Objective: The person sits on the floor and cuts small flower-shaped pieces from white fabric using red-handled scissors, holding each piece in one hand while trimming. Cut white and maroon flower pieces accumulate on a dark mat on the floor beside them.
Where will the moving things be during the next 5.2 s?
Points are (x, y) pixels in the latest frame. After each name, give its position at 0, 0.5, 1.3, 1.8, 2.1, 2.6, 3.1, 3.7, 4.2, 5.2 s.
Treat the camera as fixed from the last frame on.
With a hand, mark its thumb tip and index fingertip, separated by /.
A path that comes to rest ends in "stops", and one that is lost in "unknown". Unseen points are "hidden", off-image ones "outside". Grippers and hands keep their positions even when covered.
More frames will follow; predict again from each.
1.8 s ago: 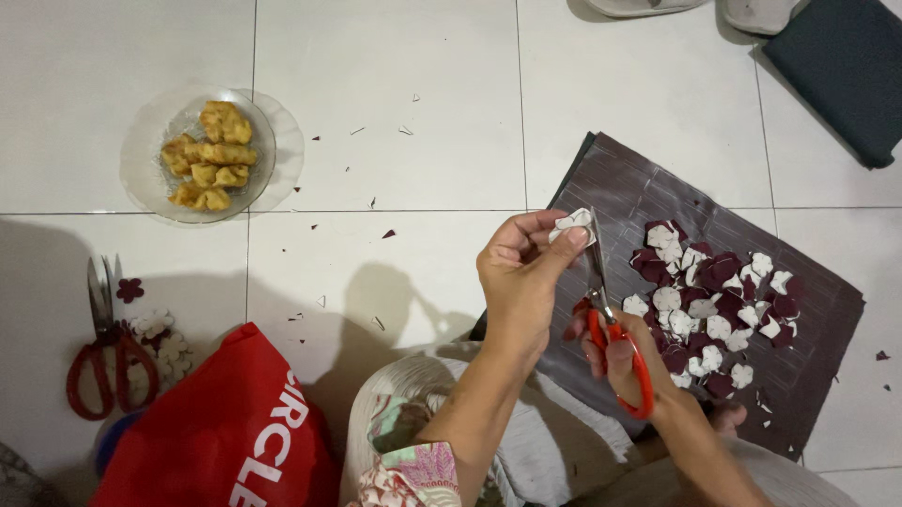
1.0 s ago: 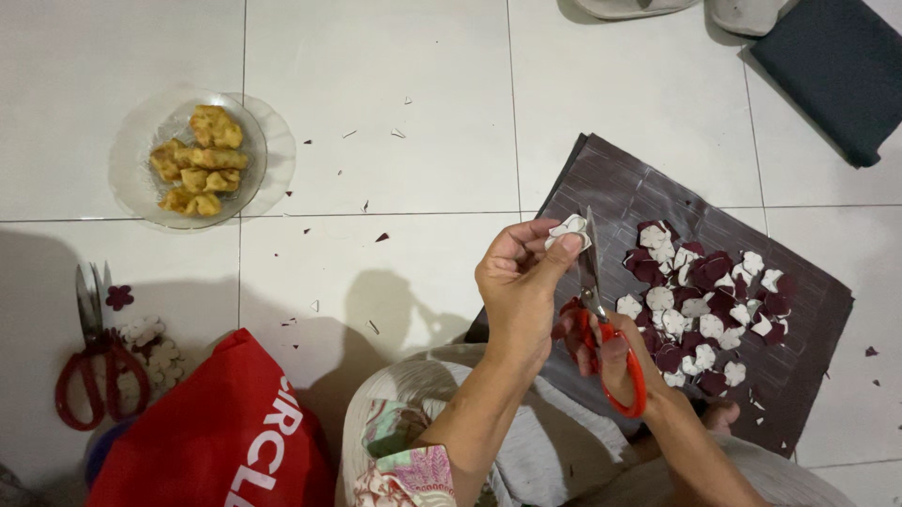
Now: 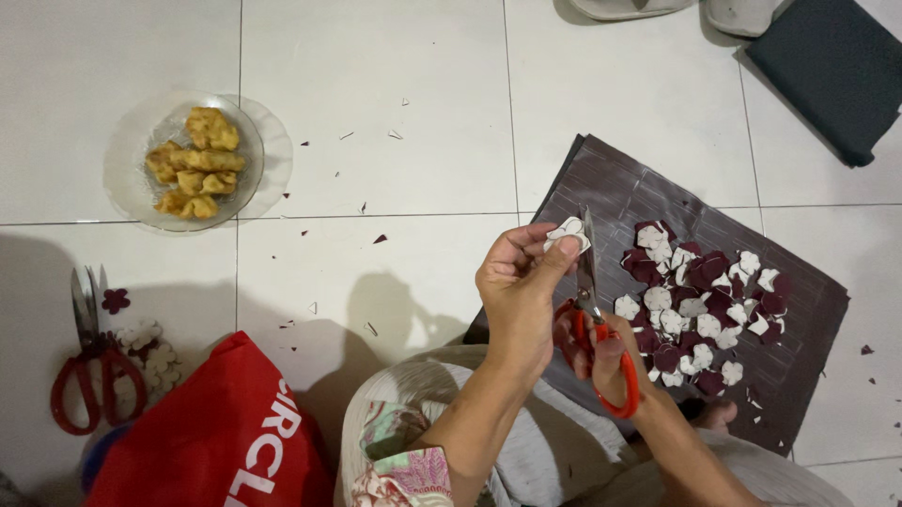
red-handled scissors: (592, 310) (600, 304) (604, 305) (604, 306) (604, 308) (608, 306) (615, 308) (623, 309) (607, 306) (599, 303)
white fabric flower piece: (568, 235) (561, 237) (557, 233) stops
left hand: (569, 243)/(558, 227) (563, 242)/(560, 224) (572, 242)/(557, 211) (577, 248)/(561, 214) (574, 250)/(560, 215) (568, 249)/(557, 212) (564, 247)/(553, 212) (558, 243)/(548, 209) (562, 238)/(549, 209) (564, 232)/(552, 225)
right hand: (622, 346)/(573, 343) (631, 343)/(569, 331) (636, 346)/(575, 333) (642, 343)/(576, 338) (628, 330)/(580, 339) (602, 326)/(595, 341) (609, 333)/(603, 342) (612, 323)/(614, 345) (656, 339)/(593, 348) (633, 322)/(575, 343)

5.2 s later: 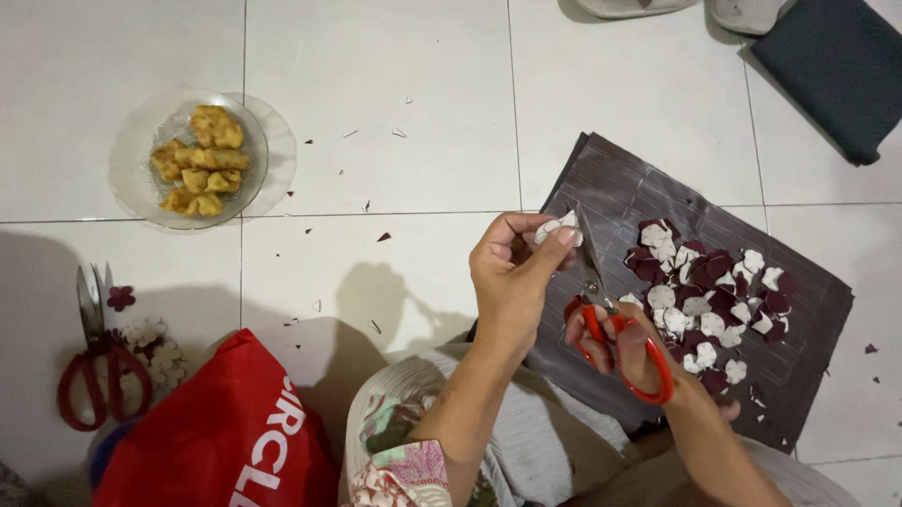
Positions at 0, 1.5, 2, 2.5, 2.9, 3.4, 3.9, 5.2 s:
red-handled scissors: (603, 301) (617, 297) (620, 300) (623, 303) (621, 303) (625, 307) (640, 275) (586, 293)
white fabric flower piece: (560, 230) (565, 236) (566, 241) (567, 241) (565, 241) (560, 246) (562, 239) (516, 199)
left hand: (568, 230)/(556, 223) (571, 235)/(567, 229) (575, 242)/(569, 228) (576, 247)/(569, 230) (574, 248)/(568, 232) (566, 252)/(563, 237) (560, 239)/(564, 231) (527, 210)/(524, 185)
right hand: (638, 321)/(579, 341) (672, 326)/(593, 336) (668, 335)/(591, 331) (641, 330)/(592, 332) (662, 337)/(598, 336) (687, 336)/(621, 348) (620, 289)/(605, 314) (582, 329)/(573, 313)

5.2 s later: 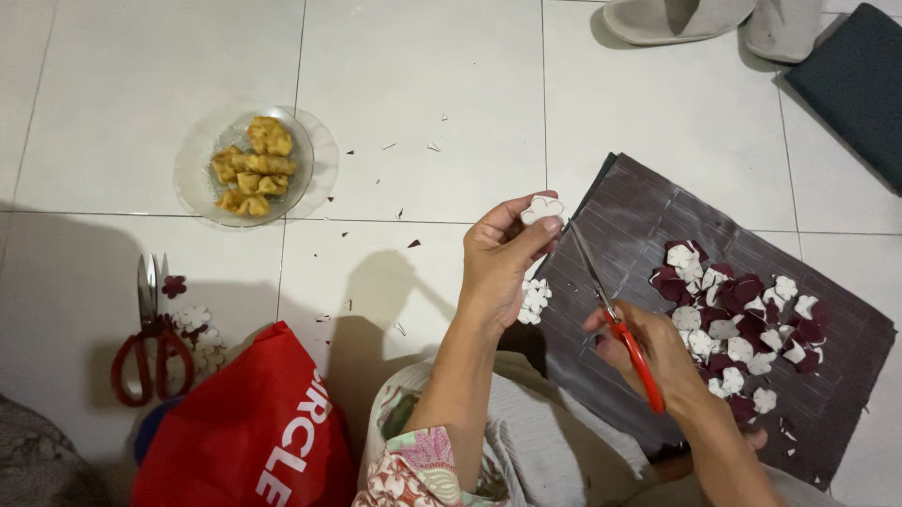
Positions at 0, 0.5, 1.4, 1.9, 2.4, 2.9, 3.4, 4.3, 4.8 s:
red-handled scissors: (609, 310) (608, 308) (629, 323) (639, 328) (641, 331) (698, 292) (719, 281) (612, 310) (612, 318)
white fabric flower piece: (543, 213) (555, 215) (559, 225) (563, 229) (566, 231) (585, 246) (647, 287) (562, 206) (574, 208)
left hand: (553, 223)/(551, 200) (563, 226)/(557, 203) (566, 234)/(565, 210) (573, 241)/(573, 216) (574, 245)/(574, 217) (585, 253)/(597, 234) (635, 302)/(617, 289) (553, 226)/(556, 196) (565, 232)/(567, 198)
right hand: (603, 345)/(595, 329) (605, 345)/(597, 344) (653, 364)/(619, 363) (685, 364)/(638, 377) (637, 355)/(631, 371) (659, 320)/(642, 300) (661, 293)/(652, 292) (603, 338)/(600, 325) (595, 346)/(599, 330)

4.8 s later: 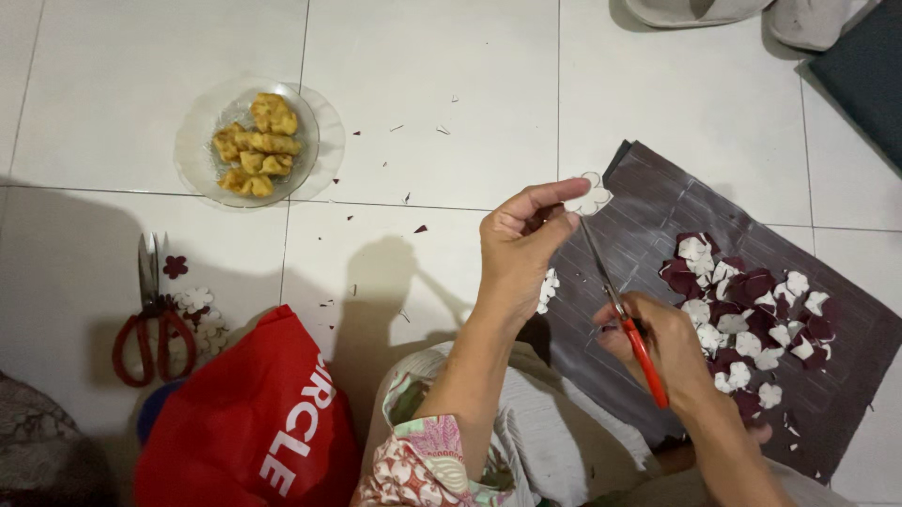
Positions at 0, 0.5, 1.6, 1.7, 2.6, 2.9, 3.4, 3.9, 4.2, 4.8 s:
red-handled scissors: (620, 310) (628, 310) (624, 310) (624, 311) (632, 319) (636, 319) stops
white fabric flower piece: (588, 196) (593, 195) (595, 197) (596, 197) (598, 202) (604, 206) (606, 211) (608, 214) (609, 216) (600, 214)
left hand: (578, 220)/(581, 185) (586, 223)/(589, 187) (584, 224)/(588, 186) (583, 225)/(587, 187) (581, 227)/(588, 186) (585, 233)/(594, 188) (584, 242)/(597, 192) (586, 244)/(599, 196) (585, 246)/(599, 197) (579, 243)/(592, 196)
right hand: (601, 337)/(606, 321) (609, 330)/(610, 329) (621, 337)/(612, 341) (622, 337)/(612, 343) (672, 347)/(621, 368) (679, 349)/(631, 372) (694, 347)/(642, 381) (674, 337)/(636, 383) (659, 333)/(634, 377) (667, 329)/(626, 381)

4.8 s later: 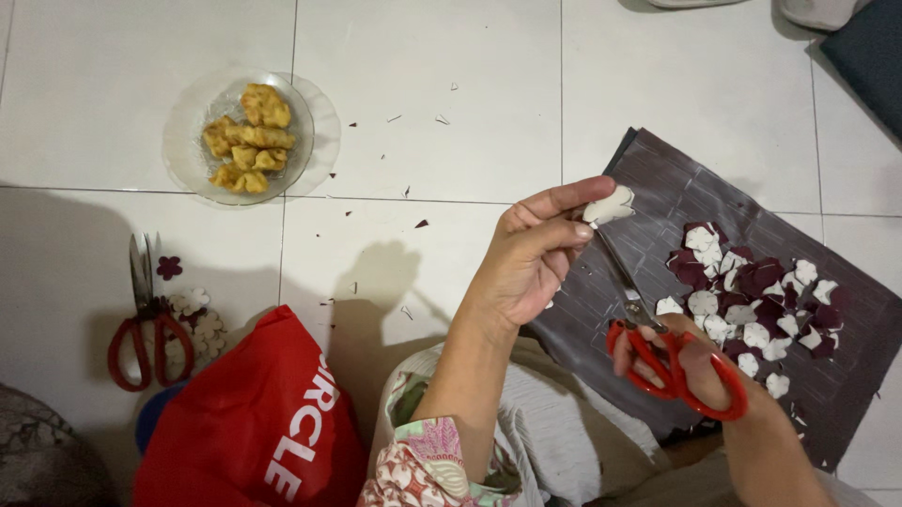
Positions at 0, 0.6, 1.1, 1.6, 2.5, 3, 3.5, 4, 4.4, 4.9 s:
red-handled scissors: (647, 318) (628, 309) (634, 315) (642, 312) (746, 258) (732, 265) (714, 265) (662, 292) (715, 277) (728, 274)
white fabric flower piece: (609, 207) (601, 199) (601, 200) (595, 196) (667, 268) (655, 266) (593, 211) (577, 201) (640, 275) (662, 264)
left hand: (588, 237)/(600, 188) (579, 221)/(594, 181) (582, 227)/(597, 181) (577, 222)/(587, 177) (660, 269)/(659, 262) (650, 273)/(654, 258) (591, 215)/(591, 215) (590, 213)/(601, 191) (640, 294)/(641, 263) (644, 271)/(655, 256)
right hand: (676, 322)/(633, 375) (629, 345)/(619, 337) (686, 339)/(622, 366) (652, 316)/(619, 349) (673, 282)/(686, 268) (672, 284)/(685, 259) (662, 282)/(663, 273) (638, 299)/(636, 293) (662, 291)/(663, 298) (676, 282)/(665, 298)

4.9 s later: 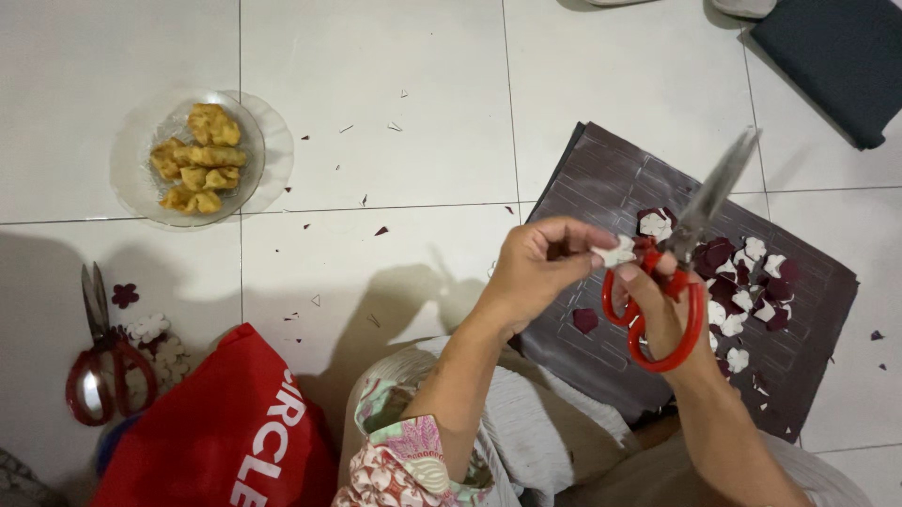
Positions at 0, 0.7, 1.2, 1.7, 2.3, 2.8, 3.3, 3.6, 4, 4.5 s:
red-handled scissors: (676, 256) (602, 286) (598, 295) (598, 293) (615, 299) (633, 300) (637, 302) (642, 306) (649, 313) (642, 312)
white fabric flower piece: (615, 252) (536, 180) (546, 181) (552, 184) (556, 193) (567, 210) (564, 212) (567, 222) (571, 242) (566, 246)
left hand: (597, 261)/(607, 244) (531, 207)/(528, 166) (537, 210)/(535, 168) (542, 211)/(544, 170) (542, 219)/(553, 174) (547, 235)/(568, 191) (547, 240)/(570, 193) (547, 250)/(572, 205) (547, 265)/(581, 225) (541, 265)/(580, 226)
right hand: (629, 268)/(623, 285) (587, 311)/(585, 308) (579, 314)/(582, 317) (589, 317)/(582, 322) (616, 324)/(608, 337) (628, 330)/(624, 332) (628, 330)/(628, 334) (637, 333)/(636, 331) (639, 348)/(649, 337) (631, 349)/(643, 339)

